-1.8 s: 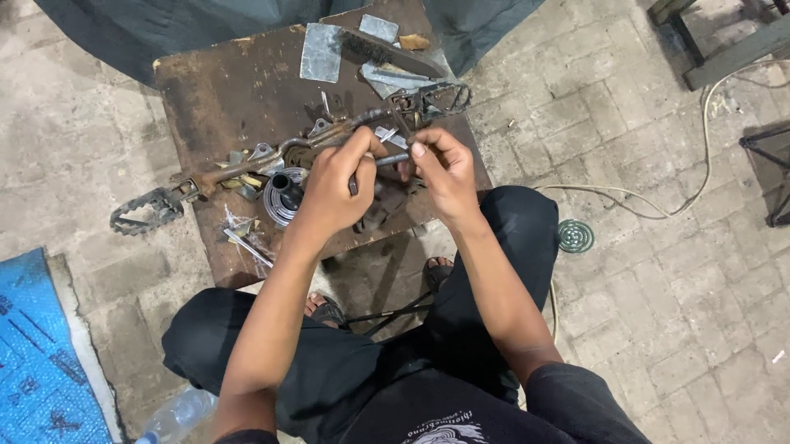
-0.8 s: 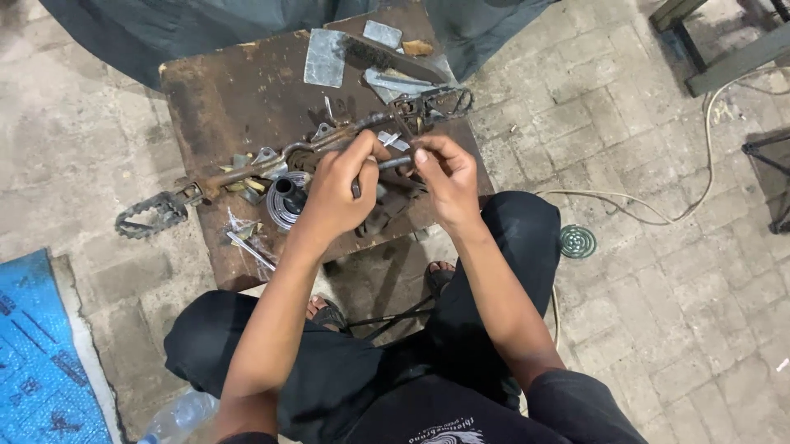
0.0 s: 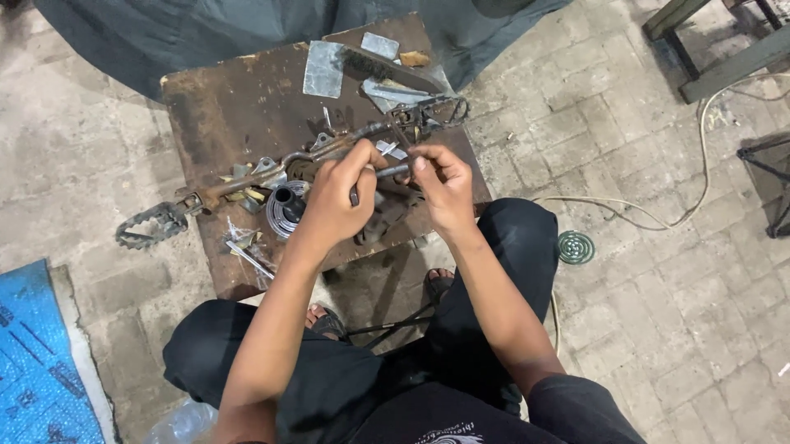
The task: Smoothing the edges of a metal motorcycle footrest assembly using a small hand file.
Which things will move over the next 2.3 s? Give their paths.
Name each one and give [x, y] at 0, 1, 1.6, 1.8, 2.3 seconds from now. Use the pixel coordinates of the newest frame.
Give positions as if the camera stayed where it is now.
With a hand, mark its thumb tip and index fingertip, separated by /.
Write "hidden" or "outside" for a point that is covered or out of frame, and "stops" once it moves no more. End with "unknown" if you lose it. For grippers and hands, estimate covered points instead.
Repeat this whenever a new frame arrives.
right hand: [418, 159]/[413, 151] [406, 169]/[410, 153] [408, 168]/[410, 154] [408, 166]/[411, 153] [418, 155]/[412, 153]

